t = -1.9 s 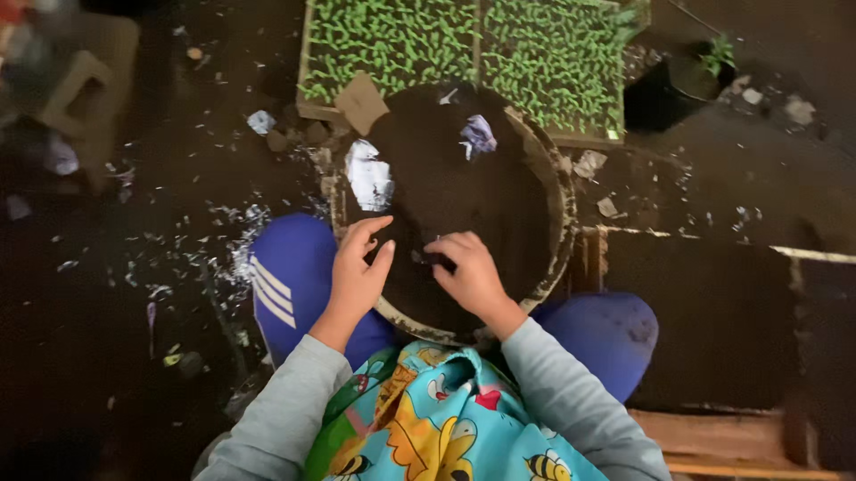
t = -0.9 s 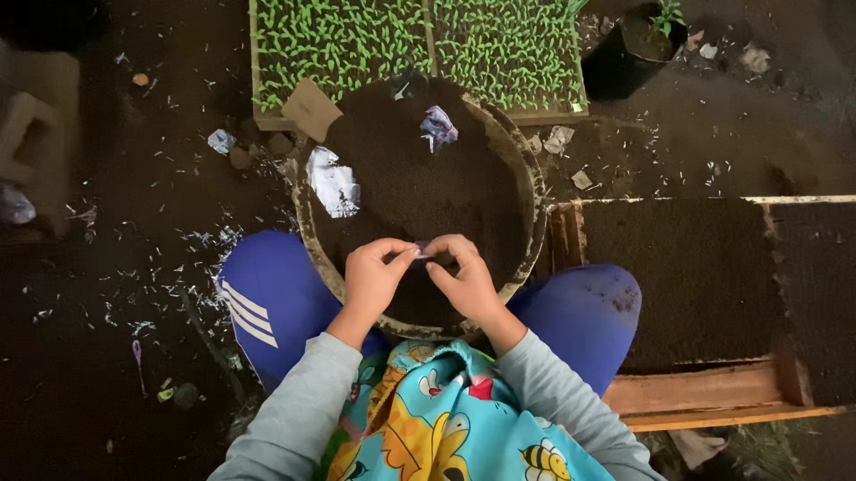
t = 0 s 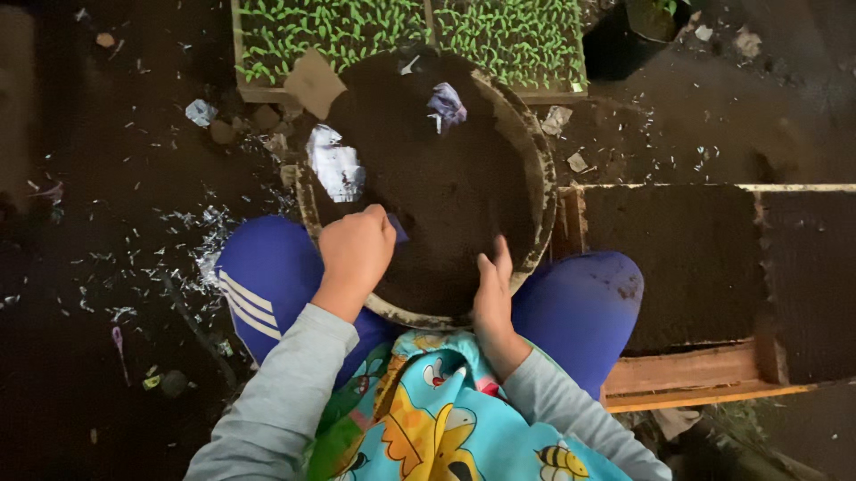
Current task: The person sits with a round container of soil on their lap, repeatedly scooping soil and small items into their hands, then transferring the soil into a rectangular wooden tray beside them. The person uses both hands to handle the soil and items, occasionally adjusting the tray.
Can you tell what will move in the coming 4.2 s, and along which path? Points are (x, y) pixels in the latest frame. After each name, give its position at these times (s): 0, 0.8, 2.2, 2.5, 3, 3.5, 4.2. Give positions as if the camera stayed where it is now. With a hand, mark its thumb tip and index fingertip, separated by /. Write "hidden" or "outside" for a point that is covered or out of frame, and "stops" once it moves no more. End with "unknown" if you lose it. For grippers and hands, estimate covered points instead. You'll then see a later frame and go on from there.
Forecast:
small translucent plastic seedling bag: (396, 228) (415, 235) (408, 246) stops
left hand: (379, 220)/(376, 230) (415, 227)/(417, 229) (408, 238)/(411, 228) stops
right hand: (485, 254)/(503, 235) (495, 159)/(463, 158) (467, 185)/(453, 180) (437, 209)/(439, 205) (433, 258)/(429, 245) (444, 238)/(444, 224) (461, 197)/(451, 200)

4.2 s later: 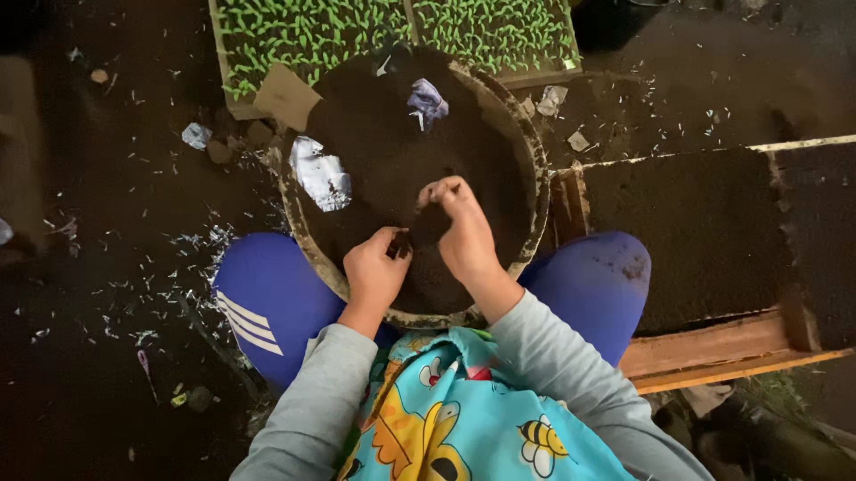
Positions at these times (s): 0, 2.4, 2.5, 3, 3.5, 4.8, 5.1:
small translucent plastic seedling bag: hidden hidden hidden (399, 236) (397, 241) (363, 222) (370, 229)
right hand: (445, 194)/(435, 199) (602, 152)/(603, 132) (566, 169)/(561, 143) (408, 238)/(405, 232) (406, 240)/(407, 228) (437, 142)/(439, 124) (400, 164)/(404, 163)

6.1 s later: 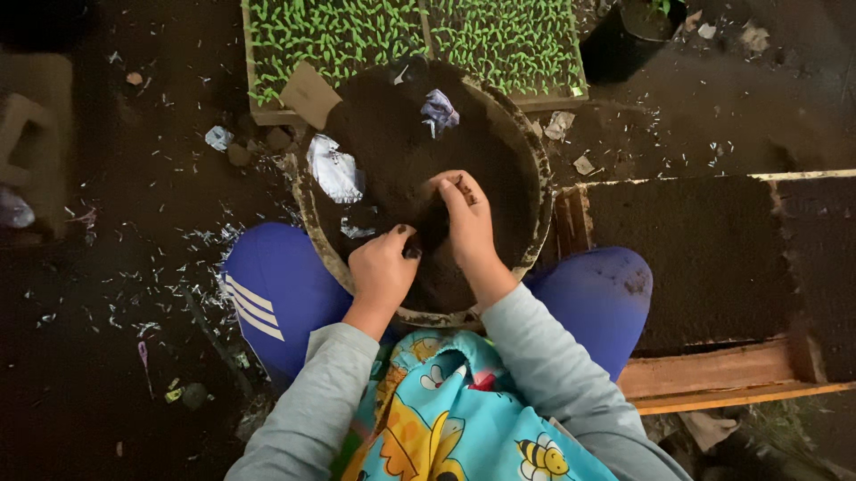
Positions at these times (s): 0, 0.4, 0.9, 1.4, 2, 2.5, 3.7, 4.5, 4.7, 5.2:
small translucent plastic seedling bag: (411, 247) (412, 242) (422, 239) (412, 244) (409, 246) (406, 241) (629, 103) hidden hidden hidden
small translucent plastic seedling bag: (356, 228) (356, 228) (356, 228) (356, 228) (356, 228) (356, 228) hidden hidden hidden (422, 245)
right hand: (443, 184)/(432, 181) (428, 233)/(432, 222) (463, 170)/(445, 161) (434, 188)/(430, 198) (451, 202)/(446, 198) (423, 263)/(421, 220) (619, 110)/(635, 91) (599, 120)/(614, 95) (401, 257)/(396, 210) (435, 248)/(434, 243)

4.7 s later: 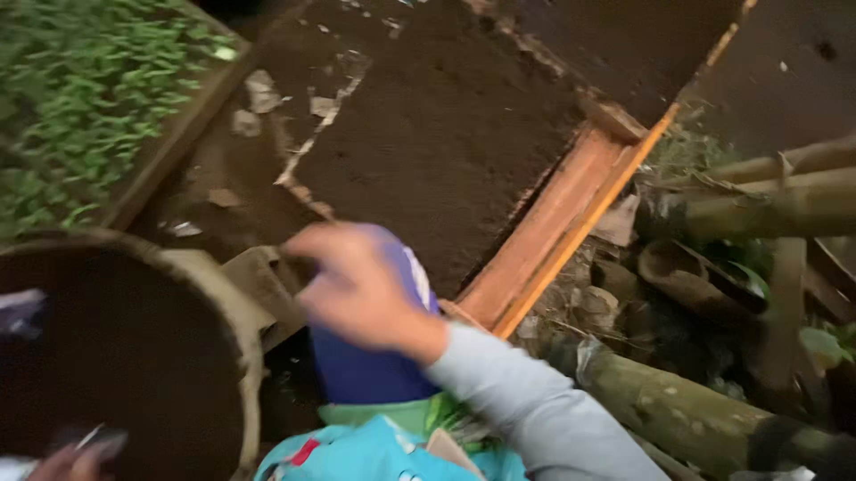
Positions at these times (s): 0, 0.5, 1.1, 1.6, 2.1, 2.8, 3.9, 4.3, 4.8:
small translucent plastic seedling bag: hidden (368, 270) (361, 283) (364, 287) (363, 288) (360, 299) (321, 277) (347, 281) (345, 296)
right hand: (314, 285)/(306, 241) (378, 271)/(377, 267) (373, 286)/(375, 277) (372, 288)/(376, 276) (376, 296)/(380, 282) (359, 320)/(357, 306) (357, 215)/(357, 210) (414, 204)/(396, 211) (340, 229)/(332, 238)

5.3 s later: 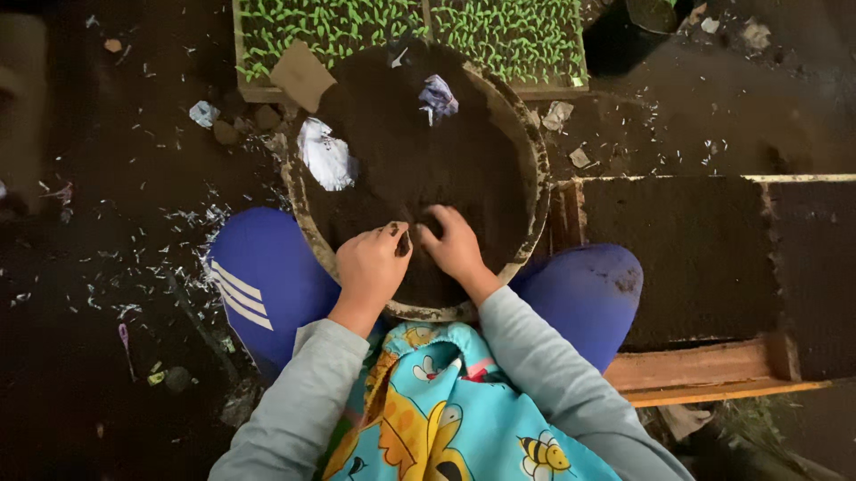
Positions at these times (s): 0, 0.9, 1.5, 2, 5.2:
right hand: (421, 229)/(422, 213) (408, 236)/(410, 213) (427, 212)/(427, 200) (447, 190)/(439, 191) (527, 100)/(545, 84)

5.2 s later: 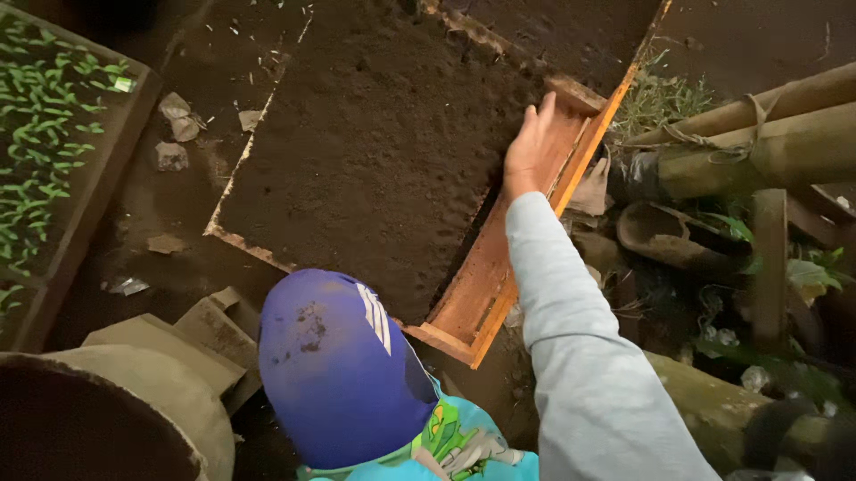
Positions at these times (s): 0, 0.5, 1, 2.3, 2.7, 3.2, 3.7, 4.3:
small translucent plastic seedling bag: hidden hidden hidden (415, 258) (427, 247) (412, 266) (417, 275) (416, 280)
right hand: (526, 112)/(545, 96) (501, 132)/(522, 113) (478, 231)/(497, 224) (430, 275)/(422, 255) (438, 243)/(446, 238) (424, 264)/(410, 258) (428, 274)/(419, 267) (422, 286)/(419, 276)

